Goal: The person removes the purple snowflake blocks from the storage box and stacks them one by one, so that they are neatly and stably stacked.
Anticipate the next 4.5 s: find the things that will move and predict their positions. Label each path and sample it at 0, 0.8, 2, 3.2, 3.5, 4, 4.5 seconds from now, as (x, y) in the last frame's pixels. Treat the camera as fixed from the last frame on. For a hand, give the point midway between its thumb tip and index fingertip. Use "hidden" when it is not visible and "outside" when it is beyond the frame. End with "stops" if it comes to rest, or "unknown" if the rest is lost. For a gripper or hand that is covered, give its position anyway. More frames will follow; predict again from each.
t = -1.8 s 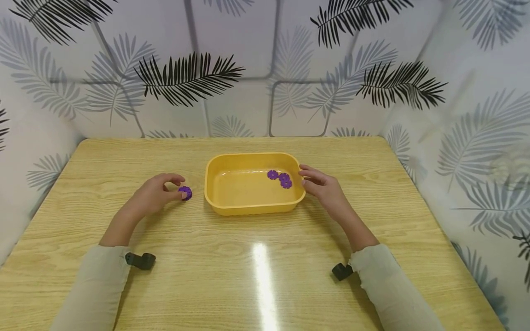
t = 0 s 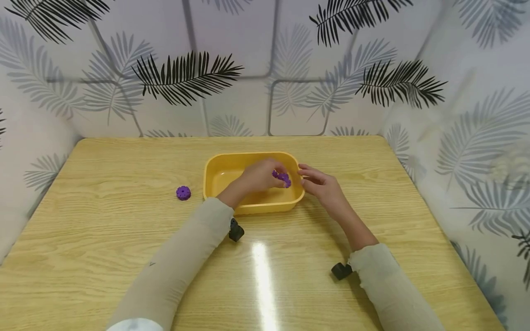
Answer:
purple snowflake block: (287, 183) (286, 186) (286, 184) (248, 169) (230, 171) (201, 174) (183, 183)
left hand: (286, 179) (286, 184) (287, 184) (252, 171) (236, 173) (209, 175) (192, 183)

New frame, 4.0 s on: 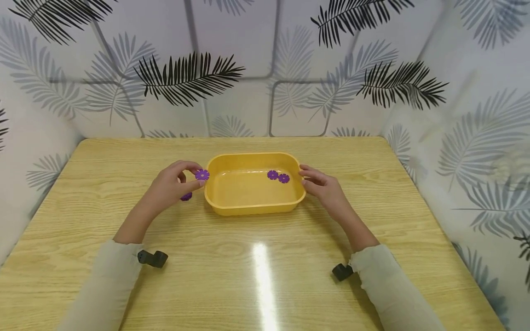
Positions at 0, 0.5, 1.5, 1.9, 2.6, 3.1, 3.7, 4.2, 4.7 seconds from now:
purple snowflake block: (202, 175) (185, 184) (184, 191) stops
left hand: (211, 176) (194, 184) (193, 189) (193, 190) (205, 176) (252, 163) (282, 169) (285, 179) (285, 184)

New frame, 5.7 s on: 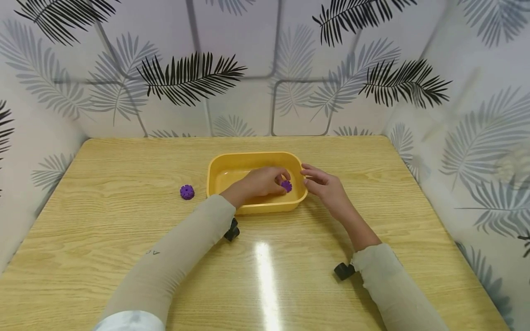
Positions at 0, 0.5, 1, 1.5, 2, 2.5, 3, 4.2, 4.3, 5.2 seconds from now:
purple snowflake block: (287, 186) (288, 178) (276, 164) (238, 164) (200, 172) (184, 179) (185, 188) stops
left hand: (288, 185) (290, 180) (278, 166) (245, 166) (209, 173) (194, 179) (194, 186) (195, 188) (196, 189) (224, 166)

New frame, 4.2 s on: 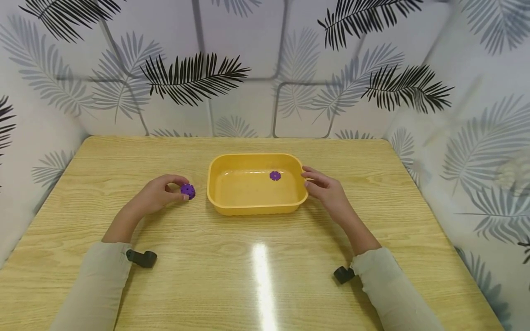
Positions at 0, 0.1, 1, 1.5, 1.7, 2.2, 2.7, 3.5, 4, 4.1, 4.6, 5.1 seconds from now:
purple snowflake block: (275, 176) (275, 176) (275, 176) (275, 176) (275, 176) (276, 177) (273, 184) (274, 185) (276, 171) (274, 168) (262, 166) (232, 166)
left hand: (197, 189) (197, 189) (226, 166) (270, 169) (277, 173) (278, 182) (276, 184) (276, 186) (278, 174) (277, 172) (266, 169) (239, 169)

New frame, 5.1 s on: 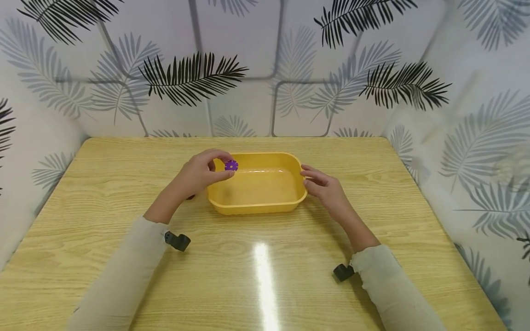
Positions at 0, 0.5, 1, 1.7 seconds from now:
purple snowflake block: (231, 165) (199, 173) (186, 182) (188, 189)
left hand: (238, 168) (209, 175) (196, 183) (196, 187)

